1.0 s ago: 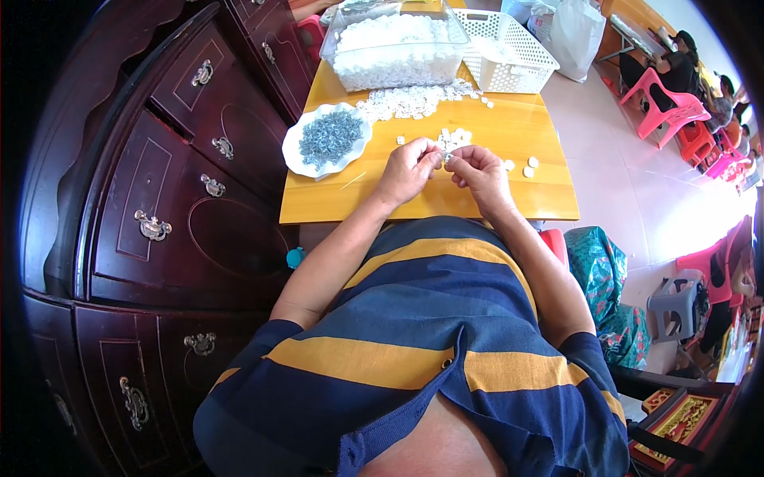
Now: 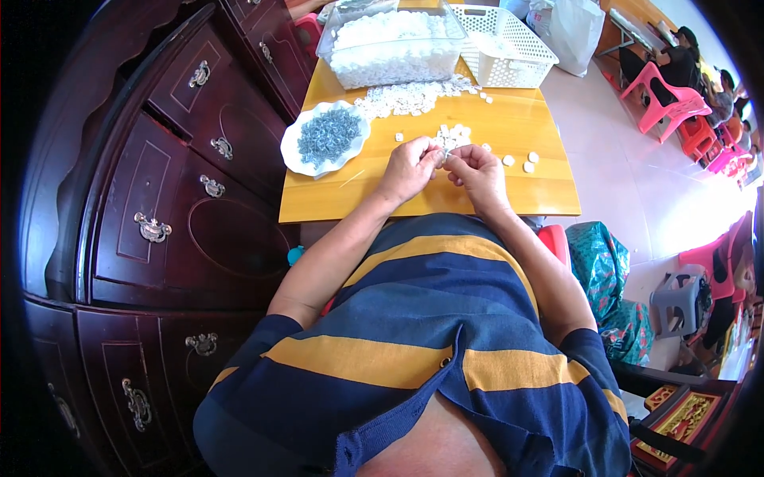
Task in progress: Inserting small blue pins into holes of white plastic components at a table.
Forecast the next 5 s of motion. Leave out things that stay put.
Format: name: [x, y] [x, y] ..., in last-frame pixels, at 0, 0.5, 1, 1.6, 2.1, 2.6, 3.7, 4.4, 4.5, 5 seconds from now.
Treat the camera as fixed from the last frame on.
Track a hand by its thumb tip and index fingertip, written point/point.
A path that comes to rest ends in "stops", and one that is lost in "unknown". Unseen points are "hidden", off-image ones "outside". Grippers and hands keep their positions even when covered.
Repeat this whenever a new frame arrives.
small white plastic component: [445, 155] [445, 154] [448, 150] [461, 146] [459, 147] [452, 147] [448, 153] stops
left hand: [441, 152]/[441, 157] [441, 152]/[442, 158] [434, 148]/[435, 149] [438, 165]/[436, 161] [437, 164]/[432, 161] [434, 146]/[439, 141] [439, 152]/[443, 144] stops
right hand: [448, 158]/[449, 159] [449, 158]/[449, 158] [452, 155]/[451, 156] [466, 146]/[464, 146] [464, 148]/[462, 149] [460, 149]/[457, 150] [456, 155]/[453, 155] stops

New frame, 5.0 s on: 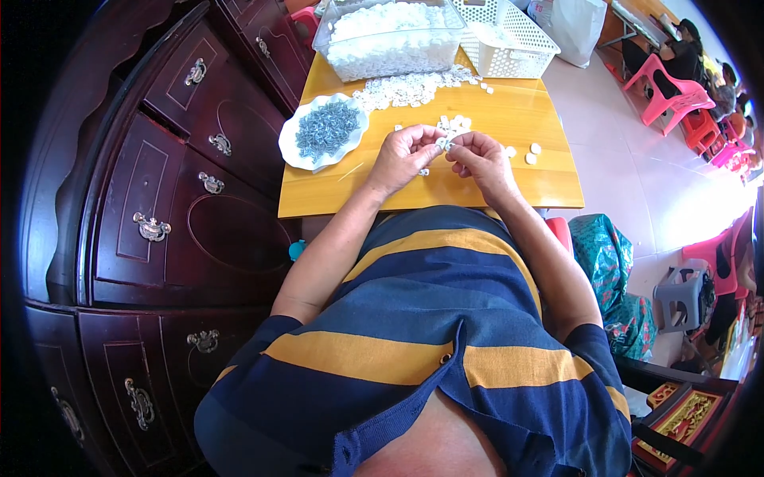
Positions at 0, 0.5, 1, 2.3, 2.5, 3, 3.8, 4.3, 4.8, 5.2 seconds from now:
left hand: [440, 147]/[445, 138] [443, 148]/[448, 141] [446, 154]/[449, 139] [448, 158]/[451, 144] [448, 157]/[451, 142] [449, 157]/[452, 141] [449, 157]/[453, 139] [450, 157]/[455, 135] [445, 151]/[436, 150] [440, 150]/[439, 157]

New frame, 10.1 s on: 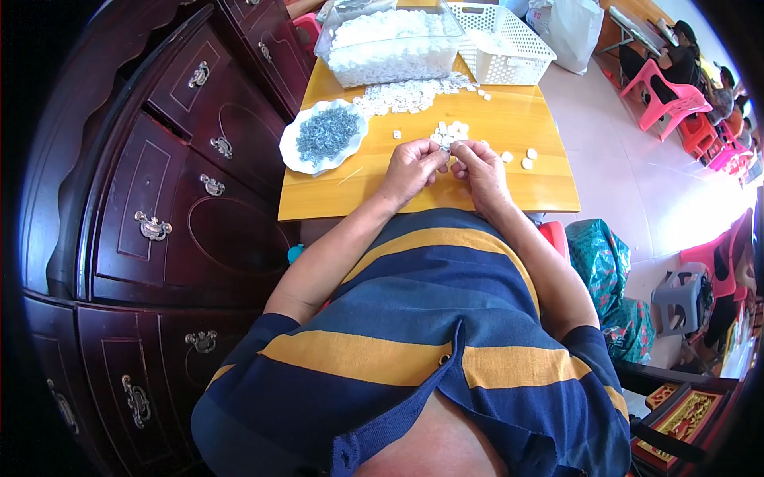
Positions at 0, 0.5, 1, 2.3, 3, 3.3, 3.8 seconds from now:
left hand: [446, 152]/[446, 163] [446, 155]/[445, 158] [448, 159]/[448, 143] stops

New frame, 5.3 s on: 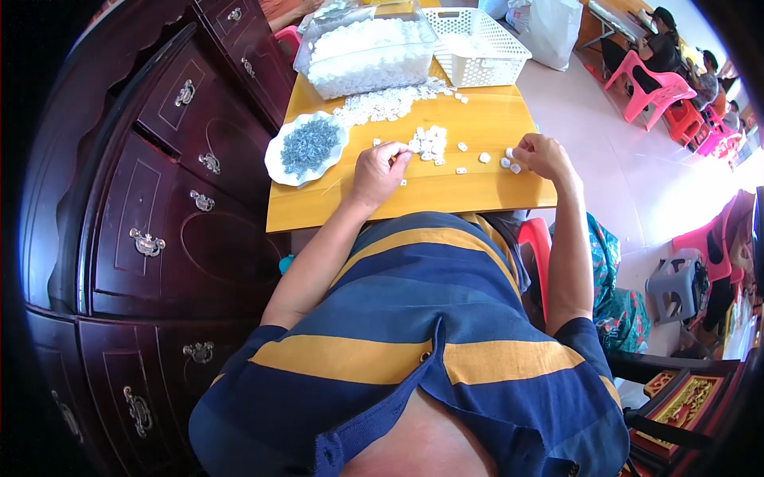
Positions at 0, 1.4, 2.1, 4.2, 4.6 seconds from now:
small white plastic component: [510, 153] [490, 124] hidden [488, 124] [488, 124]
left hand: [409, 155]/[409, 153] [424, 157]/[424, 154] [414, 139]/[412, 141] [420, 140]/[422, 143] [434, 154]/[435, 155]
right hand: [514, 153]/[523, 152] [489, 149]/[496, 127] [473, 139]/[473, 124] [452, 155]/[447, 157] [445, 157]/[440, 160]

